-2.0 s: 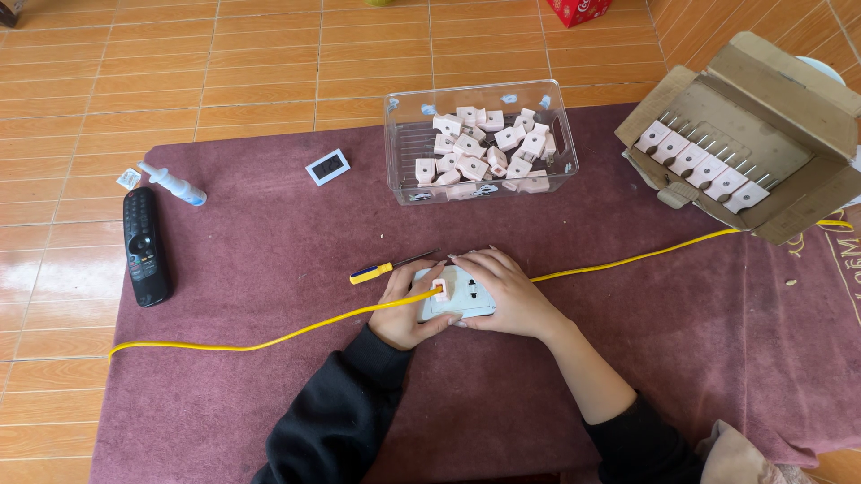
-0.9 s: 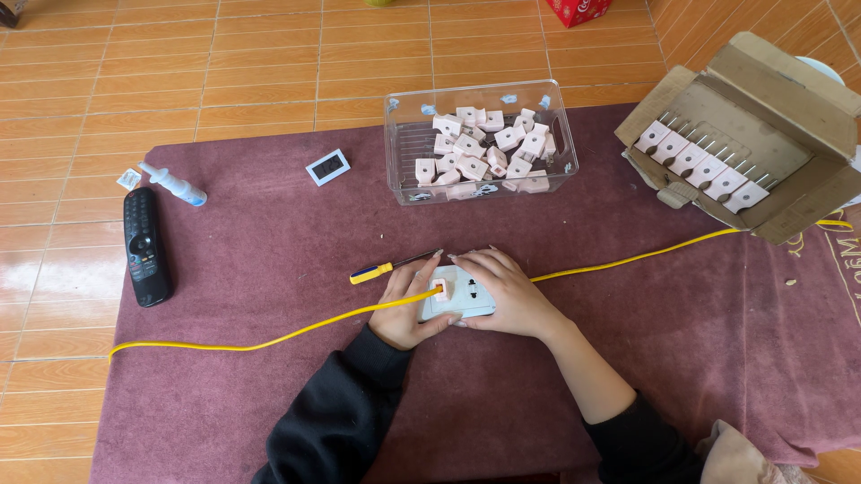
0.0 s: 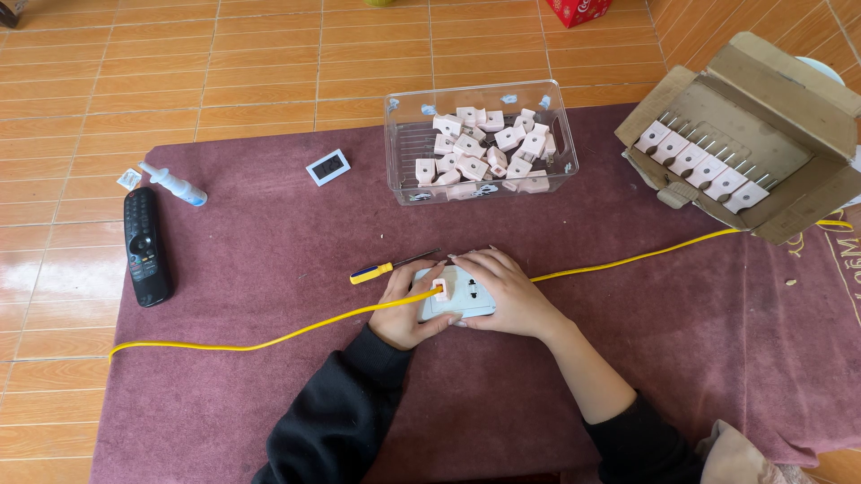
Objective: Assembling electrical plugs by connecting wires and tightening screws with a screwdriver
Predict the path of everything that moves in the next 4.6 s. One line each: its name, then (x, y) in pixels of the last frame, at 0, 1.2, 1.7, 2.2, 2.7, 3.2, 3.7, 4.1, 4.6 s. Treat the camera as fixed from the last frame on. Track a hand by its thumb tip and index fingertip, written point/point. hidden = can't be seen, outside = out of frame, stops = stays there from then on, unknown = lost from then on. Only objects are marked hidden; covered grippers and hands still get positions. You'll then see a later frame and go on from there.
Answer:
white double socket box: (457, 293) (457, 293) (457, 293) (457, 293) (457, 293) (457, 293) (462, 292) (478, 300) (458, 294)
pale pink plug casing: (444, 286) (444, 286) (444, 286) (444, 286) (444, 286) (444, 286) (439, 285) (476, 281) (473, 285)
yellow plug cable: (280, 339) (280, 339) (280, 339) (280, 339) (280, 339) (280, 339) (278, 333) (294, 329) (289, 339)
left hand: (455, 322)/(443, 265) (456, 322)/(444, 265) (457, 321)/(443, 263) (454, 320)/(438, 257) (456, 320)/(441, 259) (457, 318)/(444, 266) (448, 293)/(445, 272) (486, 294)/(475, 273) (465, 320)/(449, 260)
right hand: (461, 328)/(456, 261) (461, 328)/(455, 262) (461, 328)/(455, 262) (461, 328)/(456, 261) (461, 327)/(456, 262) (461, 328)/(455, 261) (462, 326)/(457, 256) (468, 326)/(477, 233) (468, 327)/(471, 236)

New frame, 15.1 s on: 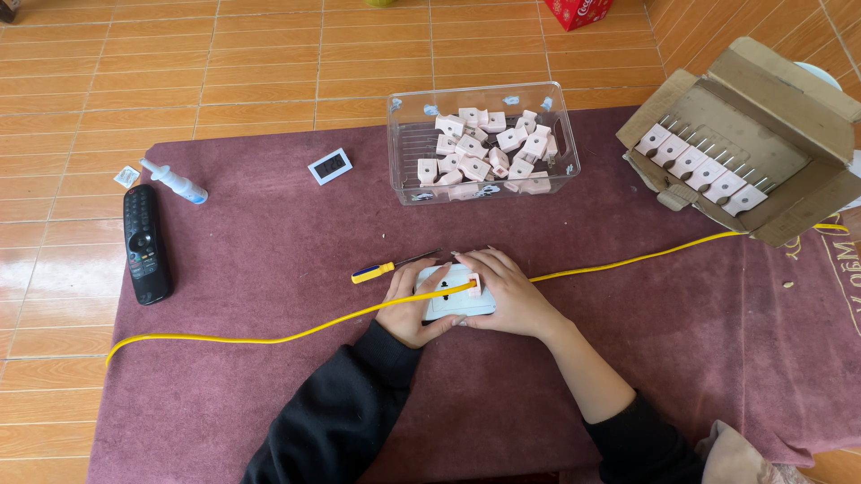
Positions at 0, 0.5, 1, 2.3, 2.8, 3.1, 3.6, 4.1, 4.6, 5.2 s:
white double socket box: (457, 293) (457, 293) (457, 293) (497, 257) (620, 241) stops
pale pink plug casing: (474, 285) (474, 285) (474, 285) (429, 280) (456, 271) (470, 290) (519, 242) (489, 260) (484, 270) (487, 270)
yellow plug cable: (289, 339) (289, 339) (289, 339) (273, 341) (280, 319) (290, 331) (306, 319) (302, 333) (299, 337) (301, 326)
yellow and blue screwdriver: (387, 268) (387, 268) (387, 268) (387, 268) (387, 268) (387, 268) (389, 267) (413, 280) (418, 288) (420, 285)
left hand: (459, 319)/(448, 266) (458, 319)/(448, 265) (459, 319)/(446, 263) (461, 325)/(438, 281) (469, 326)/(464, 276) (472, 343)/(481, 297) (383, 279)/(378, 254) (413, 289)/(418, 271) (418, 294)/(434, 284) (414, 289)/(424, 277)
right hand: (466, 327)/(459, 257) (465, 326)/(459, 257) (465, 327)/(459, 257) (499, 291)/(524, 208) (558, 243)/(608, 202) (480, 267)/(468, 293) (539, 226)/(517, 227) (500, 253)/(481, 240) (489, 265)/(476, 247) (484, 274)/(487, 249)

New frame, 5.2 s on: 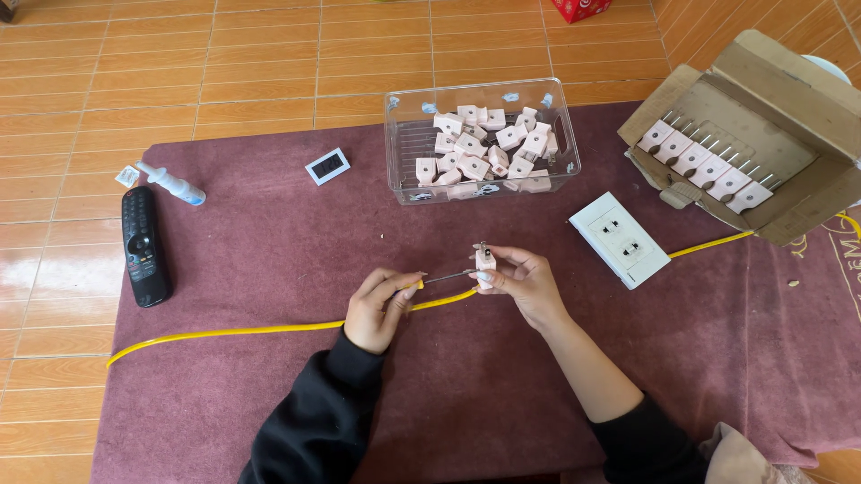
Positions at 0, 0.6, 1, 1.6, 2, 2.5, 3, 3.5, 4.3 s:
yellow and blue screwdriver: (418, 285) (419, 293) (415, 291) (417, 285) (416, 284) (413, 291) (415, 289) (414, 286) (424, 307)
left hand: (412, 290)/(422, 278) (404, 281)/(416, 292) (402, 282)/(414, 279) (420, 292)/(421, 271) (418, 289)/(421, 270) (404, 282)/(414, 276) (423, 296)/(419, 269) (418, 291)/(419, 274) (431, 312)/(417, 302)

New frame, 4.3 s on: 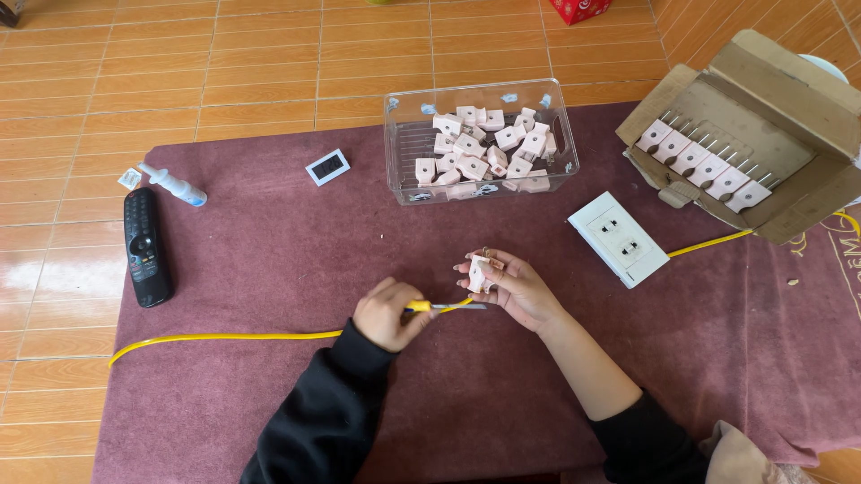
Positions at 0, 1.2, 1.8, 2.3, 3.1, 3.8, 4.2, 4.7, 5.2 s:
pale pink plug casing: (480, 273) (511, 245) (520, 247) stops
yellow and blue screwdriver: (425, 307) (439, 330) (433, 321) (429, 316) (409, 289) (409, 287) (410, 288) (409, 297) (426, 323)
left hand: (433, 311)/(419, 301) (439, 321)/(432, 319) (434, 311)/(427, 309) (429, 308)/(424, 305) (409, 293)/(412, 279) (413, 293)/(425, 282) (410, 292)/(415, 276) (400, 282)/(408, 294) (433, 323)/(423, 313)
right hand: (482, 264)/(472, 255) (499, 250)/(504, 227) (484, 265)/(487, 253) (485, 262)/(486, 253) (487, 265)/(482, 256) (485, 270)/(483, 260) (480, 274)/(480, 264) stops

